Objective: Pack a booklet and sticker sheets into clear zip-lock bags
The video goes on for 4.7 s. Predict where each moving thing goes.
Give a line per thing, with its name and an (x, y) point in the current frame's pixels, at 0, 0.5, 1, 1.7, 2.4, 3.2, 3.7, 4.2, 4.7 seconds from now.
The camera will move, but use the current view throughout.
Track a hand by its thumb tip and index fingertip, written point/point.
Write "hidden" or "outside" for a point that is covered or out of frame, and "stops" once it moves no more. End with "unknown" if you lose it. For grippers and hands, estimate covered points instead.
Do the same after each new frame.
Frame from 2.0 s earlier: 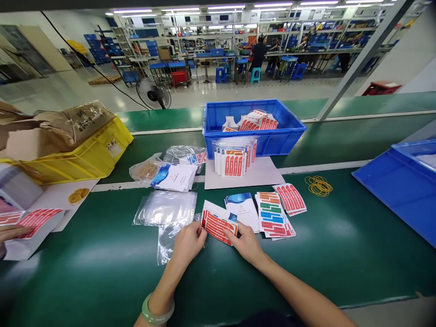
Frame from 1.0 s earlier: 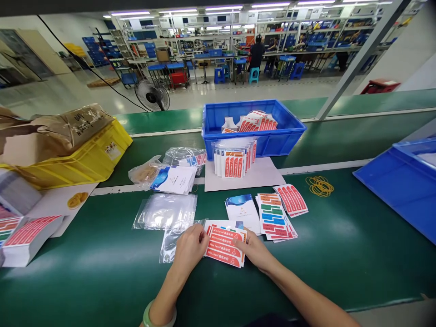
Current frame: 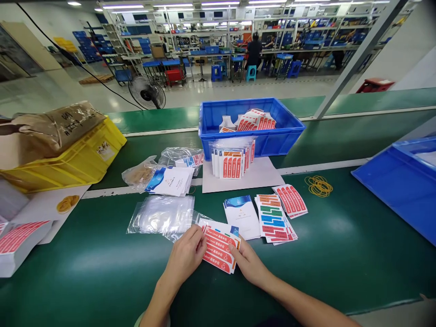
booklet and sticker sheet bundle: (219, 247) (221, 256) (203, 249) (215, 273) (231, 281) (232, 293) (229, 183) (235, 183) (235, 183)
clear zip-lock bag: (193, 226) (195, 234) (198, 250) (218, 270) (229, 276) (230, 288) (229, 179) (235, 180) (235, 180)
white and blue booklet: (242, 217) (242, 217) (242, 217) (242, 217) (242, 217) (242, 217) (242, 217) (242, 217) (216, 242)
left hand: (203, 240)/(204, 245) (212, 250)/(214, 255) (221, 263)/(224, 269) (208, 247)/(212, 250) (219, 250)/(217, 256) (226, 258)/(223, 265) (202, 237)/(205, 234) (210, 239)/(214, 241) (211, 235)/(213, 229)
right hand: (230, 245)/(223, 234) (226, 265)/(224, 244) (223, 261)/(221, 250) (231, 247)/(230, 254) (233, 246)/(235, 251) (228, 258)/(227, 263) (232, 167)/(230, 168) (236, 245)/(228, 226) (234, 267)/(230, 235)

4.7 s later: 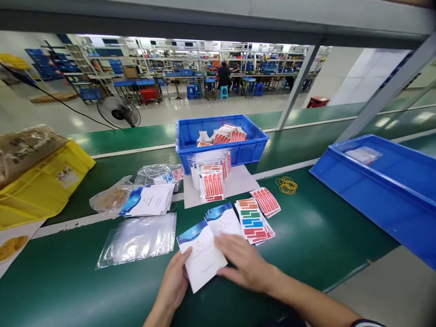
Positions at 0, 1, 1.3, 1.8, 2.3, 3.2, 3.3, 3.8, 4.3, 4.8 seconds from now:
white and blue booklet: (201, 255) (206, 254) (202, 259) (216, 253) (215, 251) (216, 252) (217, 251) (202, 230) (199, 275) (202, 265)
multicolour sticker sheet: (251, 220) (223, 221) (205, 251) (203, 257) (201, 255) (202, 256) (203, 255) hidden hidden hidden
red sticker sheet: (266, 201) (266, 201) (266, 201) (266, 201) (264, 199) (265, 198) (265, 198) (198, 254) (199, 280) (197, 278)
left hand: (195, 249)/(197, 243) (194, 247)/(200, 240) (190, 245)/(204, 240) (204, 254)/(200, 243) (203, 253)/(198, 242) (205, 255)/(198, 243) (204, 254)/(198, 242) (198, 260)/(200, 247) (194, 273)/(193, 273) (163, 252)/(165, 257)
right hand: (220, 276)/(213, 244) (252, 244)/(245, 234) (221, 279)/(208, 270) (267, 214)/(260, 193) (272, 208)/(265, 205) (269, 209)/(263, 207) (273, 206)/(267, 202) (206, 286)/(195, 276) (209, 278)/(203, 269) (208, 276)/(203, 274)

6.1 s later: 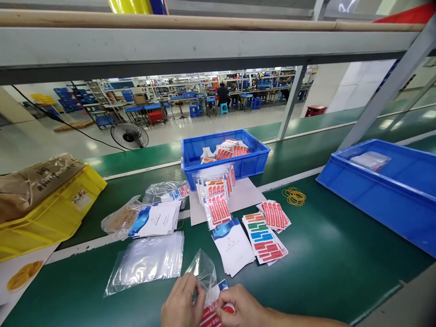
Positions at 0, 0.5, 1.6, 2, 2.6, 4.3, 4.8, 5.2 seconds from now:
white and blue booklet: (218, 291) (214, 271) (243, 304) (257, 291) (266, 276) (259, 299) (260, 303) (257, 303)
red sticker sheet: (214, 313) (220, 295) (243, 307) (253, 314) (264, 303) (254, 311) outside outside
clear zip-lock bag: (202, 272) (195, 294) (199, 324) outside outside hidden outside (206, 315)
left hand: (200, 286)/(200, 296) (191, 290)/(188, 304) unknown
right hand: (222, 311)/(219, 318) (225, 283)/(225, 293) (259, 311)/(250, 279) (261, 321)/(249, 307) (273, 298)/(260, 289) (262, 318)/(252, 310) outside/(253, 318) outside/(251, 321)

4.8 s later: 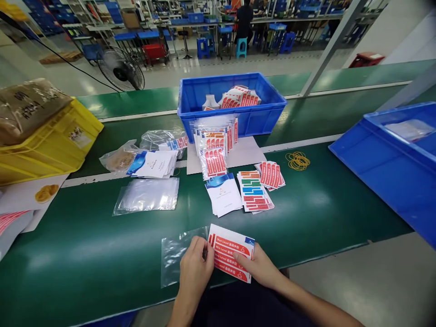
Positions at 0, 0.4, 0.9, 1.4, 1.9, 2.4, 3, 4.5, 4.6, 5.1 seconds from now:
white and blue booklet: (235, 237) (232, 237) (221, 238) (204, 236) (208, 236) (211, 247) (207, 230) hidden hidden hidden
red sticker sheet: (231, 254) (230, 257) (217, 255) (202, 243) (213, 236) (216, 247) (212, 229) (216, 141) stops
clear zip-lock bag: (178, 255) (186, 238) (193, 229) (208, 243) (211, 233) (214, 244) (208, 227) (215, 138) stops
white and blue booklet: (224, 194) (224, 194) (224, 194) (224, 194) (224, 194) (224, 194) (224, 194) (224, 194) (224, 194) (202, 203)
left hand: (207, 245)/(207, 255) (214, 245)/(216, 251) (209, 247)/(209, 254) (207, 233)/(209, 216) (200, 216)/(198, 220) (207, 224)/(207, 230) (186, 208)/(188, 205) (187, 204)/(190, 204) (189, 205)/(191, 204) (192, 207)/(200, 201)
right hand: (232, 254)/(227, 245) (232, 252)/(225, 247) (230, 267)/(220, 253) (217, 238)/(219, 240) (222, 212)/(224, 216) (220, 221)/(221, 227) (210, 220)/(209, 221) (210, 196)/(205, 164) (217, 219)/(208, 189) (205, 237)/(194, 215)

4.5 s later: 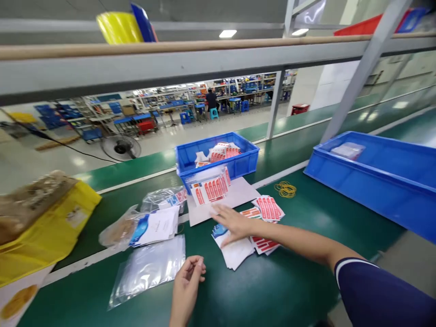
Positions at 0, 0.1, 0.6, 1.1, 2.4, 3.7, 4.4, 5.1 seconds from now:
white and blue booklet: (233, 245) (233, 245) (216, 258) (209, 263) (211, 260) (237, 270) (229, 294) (210, 293)
multicolour sticker sheet: (258, 227) (258, 227) (258, 227) (258, 227) (258, 224) (221, 265) (216, 242) hidden
red sticker sheet: (270, 208) (270, 208) (270, 208) (270, 208) (270, 208) (269, 207) (219, 266) (208, 308)
left hand: (204, 262)/(205, 262) (206, 263)/(207, 262) (210, 265)/(215, 255) (196, 264)/(207, 251) (195, 266)/(201, 248) (215, 269)/(214, 260) (217, 265)/(222, 256) (194, 276)/(194, 278)
right hand: (223, 247)/(212, 214) (237, 273)/(220, 239) (231, 302)/(214, 274) (260, 259)/(250, 236) (260, 239)/(250, 231) (282, 216)/(278, 216) (240, 283)/(233, 282) (220, 295)/(221, 295)

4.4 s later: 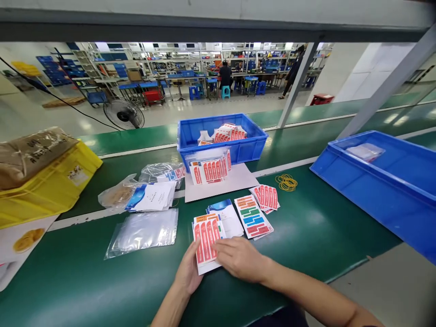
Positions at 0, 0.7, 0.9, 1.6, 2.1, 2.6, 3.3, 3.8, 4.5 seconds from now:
white and blue booklet: (211, 264) (194, 261) (199, 258) (202, 237) (203, 242) (204, 241) (206, 258) (232, 248) (244, 266)
red sticker sheet: (206, 241) (191, 272) (199, 263) (202, 259) (210, 266) (210, 264) (208, 264) (219, 264) (232, 290)
clear zip-lock bag: (144, 232) (144, 232) (144, 232) (160, 234) (194, 230) (190, 231) (109, 268) (171, 292) (180, 296)
left hand: (205, 239)/(210, 232) (181, 245)/(181, 246) (173, 239)/(170, 237) (186, 245)/(180, 252) (206, 253)/(206, 262) (195, 255)/(195, 263) (104, 293)/(105, 300) (195, 287)/(195, 302) (212, 285)/(213, 295)
right hand: (223, 258)/(217, 256) (203, 264)/(204, 264) (207, 264)/(205, 257) (211, 251)/(208, 238) (210, 251)/(207, 260) (208, 254)/(207, 260) (221, 263)/(219, 232) (232, 259)/(228, 255) (243, 278)/(241, 281)

